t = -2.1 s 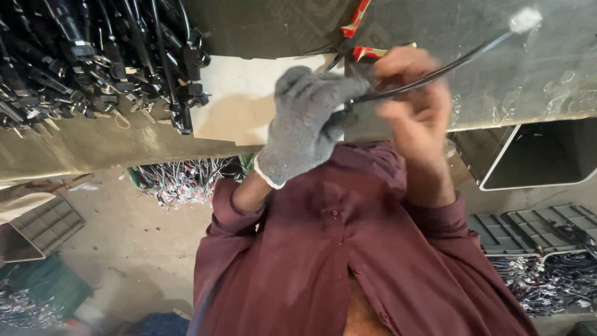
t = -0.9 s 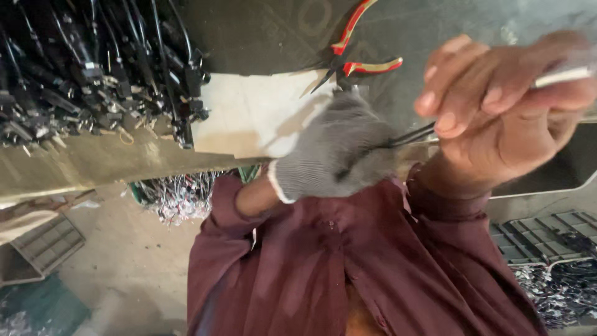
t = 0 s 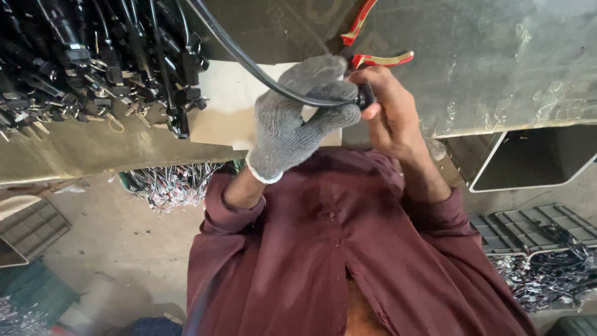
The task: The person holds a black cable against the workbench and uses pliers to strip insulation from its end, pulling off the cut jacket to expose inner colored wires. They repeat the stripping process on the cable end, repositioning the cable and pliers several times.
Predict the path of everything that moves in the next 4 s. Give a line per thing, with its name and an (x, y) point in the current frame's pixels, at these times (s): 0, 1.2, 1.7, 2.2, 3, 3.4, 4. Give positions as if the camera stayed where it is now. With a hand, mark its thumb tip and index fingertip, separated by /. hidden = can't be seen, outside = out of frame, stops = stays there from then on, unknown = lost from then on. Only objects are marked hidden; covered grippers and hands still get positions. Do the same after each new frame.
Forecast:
red-handled needle-nose pliers: (359, 49) (359, 49) (359, 49) (359, 49) (359, 49) (426, 78) (396, 108)
black cable with ignition switch and white connector: (285, 91) (360, 65) (310, 72) (321, 64) (259, 79) (296, 78) (316, 87)
left hand: (348, 116)/(339, 90) (358, 113)/(357, 82) (348, 110)/(338, 75) (343, 106)/(342, 82) (286, 109)/(304, 71) (308, 107)/(314, 76) (311, 108)/(331, 85)
right hand: (368, 113)/(359, 82) (370, 98)/(347, 100) (359, 109)/(344, 90) (366, 106)/(344, 89) (342, 82)/(362, 25) (365, 98)/(382, 76) (385, 93)/(420, 97)

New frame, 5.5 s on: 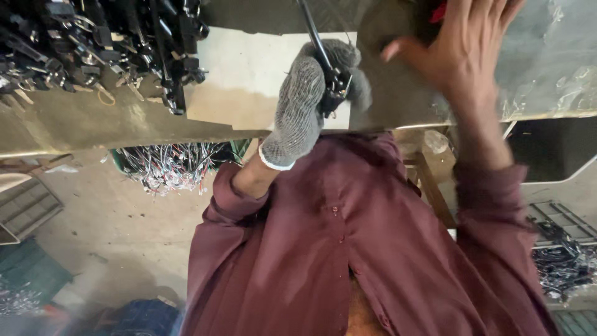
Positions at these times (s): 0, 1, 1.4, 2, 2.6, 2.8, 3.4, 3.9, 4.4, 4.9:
red-handled needle-nose pliers: (438, 14) (460, 1) (460, 1) (460, 1) (460, 1) (460, 1) (444, 8) (380, 86) (375, 99) (374, 101)
black cable with ignition switch and white connector: (320, 49) (294, 70) (354, 45) (296, 74) (321, 81) (361, 41) (379, 38) (392, 70) (391, 82) (376, 73)
left hand: (316, 62)/(343, 53) (360, 91)/(351, 69) (361, 97)/(339, 40) (358, 132)/(367, 93) (365, 137)/(372, 126) (367, 81)/(374, 79) (354, 81)/(364, 63) (341, 96)/(345, 59) (343, 101)/(363, 90) (356, 126)/(345, 66)
right hand: (388, 44)/outside (371, 100)/(372, 73) (376, 88)/(363, 76) (356, 118)/(337, 105) (368, 142)/(343, 127) (375, 100)/(361, 74) (411, 30)/outside (351, 82)/(374, 68) (347, 92)/(379, 87) (358, 103)/(374, 83)

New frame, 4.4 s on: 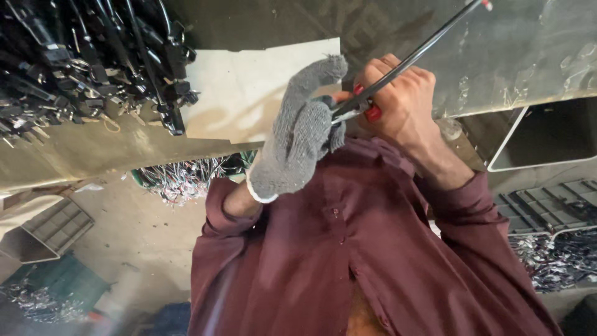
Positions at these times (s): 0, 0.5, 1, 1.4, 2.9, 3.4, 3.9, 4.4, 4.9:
red-handled needle-nose pliers: (364, 104) (363, 105) (367, 109) (360, 110) (377, 34) stops
black cable with ignition switch and white connector: (378, 85) (360, 79) (368, 77) (370, 80) hidden hidden hidden hidden hidden
black cable with ignition switch and white connector: hidden hidden hidden hidden hidden hidden (428, 7) (342, 102) (269, 72)
left hand: (330, 110)/(352, 95) (347, 133)/(326, 76) (327, 113)/(329, 76) (348, 136)/(334, 79) (235, 29)/outside (265, 51)/(232, 4) (376, 92)/(323, 6) (380, 96)/(392, 84) (319, 94)/(328, 98)
right hand: (337, 97)/(370, 89) (350, 107)/(363, 86) (356, 110)/(372, 99) (341, 102)/(361, 97) outside unknown

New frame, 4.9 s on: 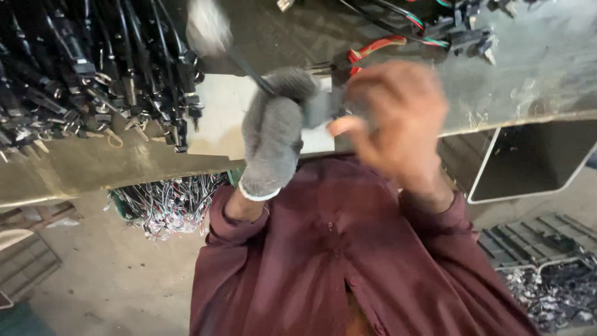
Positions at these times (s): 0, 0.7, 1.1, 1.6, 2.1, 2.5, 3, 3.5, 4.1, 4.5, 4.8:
red-handled needle-nose pliers: (362, 56) (362, 56) (362, 56) (362, 56) (362, 56) (362, 56) (362, 56) (362, 56) (378, 67) (352, 111) (350, 120)
black cable with ignition switch and white connector: (272, 91) (337, 76) (285, 123) (286, 108) (297, 92) (323, 83) (314, 82) (323, 81) (331, 81) (356, 99) (359, 105)
left hand: (314, 114)/(321, 118) (296, 101)/(329, 110) (331, 126)/(323, 103) (346, 137)/(334, 109) (345, 122)/(333, 85) (347, 126)/(340, 96) (344, 130)/(346, 106) (334, 113)/(340, 97) (314, 114)/(320, 98) (321, 122)/(313, 96) (323, 132)/(316, 101)
right hand: (337, 129)/(356, 106) (422, 36)/(429, 11) (342, 126)/(344, 98) (346, 131)/(346, 104) (339, 127)/(345, 102) (352, 117)/(344, 111) (345, 123)/(326, 115) (333, 121)/(333, 101) (366, 83)/(374, 70) (331, 113)/(350, 99) (331, 113)/(352, 107)

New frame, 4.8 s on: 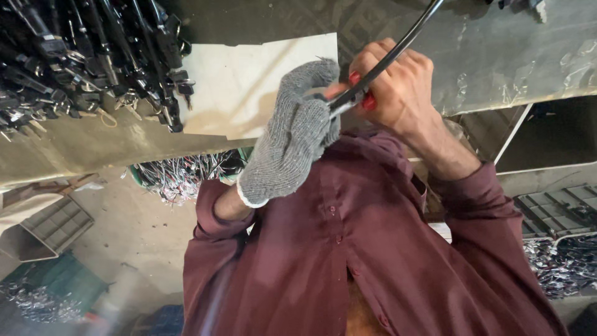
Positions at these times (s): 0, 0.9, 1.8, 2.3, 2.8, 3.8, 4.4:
red-handled needle-nose pliers: (359, 94) (366, 98) (365, 103) (375, 46) stops
black cable with ignition switch and white connector: (371, 76) (371, 64) (387, 83) (138, 54) hidden hidden hidden
black cable with ignition switch and white connector: hidden hidden hidden hidden hidden (268, 74) (436, 125)
left hand: (327, 110)/(319, 72) (321, 107)/(319, 69) (341, 130)/(340, 84) (172, 81)/(85, 42) (366, 71)/(343, 6) (291, 107)/(310, 107) (376, 126)/(378, 119)
right hand: (339, 82)/(363, 76) (350, 98)/(374, 88) (330, 106)/(348, 83) unknown

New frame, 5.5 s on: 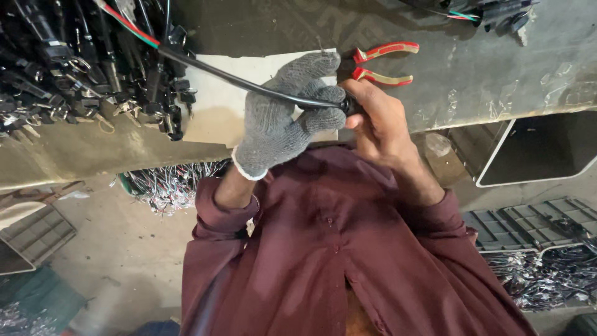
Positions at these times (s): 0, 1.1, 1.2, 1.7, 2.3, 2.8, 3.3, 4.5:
red-handled needle-nose pliers: (368, 65) (368, 65) (368, 65) (375, 56) (363, 102) (362, 110) (366, 116) (366, 64)
black cable with ignition switch and white connector: (275, 95) (332, 64) (331, 50) (341, 56) (370, 81) (360, 86) (370, 80) (179, 55)
left hand: (338, 121)/(328, 80) (343, 113)/(348, 99) (340, 99)/(348, 75) (326, 100)/(337, 84) (330, 127)/(344, 102) (346, 131)/(331, 81) (337, 119)/(334, 85) (209, 95)/(156, 55)
right hand: (346, 114)/(345, 89) (338, 114)/(327, 96) (346, 96)/(347, 78) (361, 81)/(381, 42) (335, 101)/(366, 88) (352, 113)/(367, 94) (354, 115)/(370, 109) (360, 72)/(388, 37)

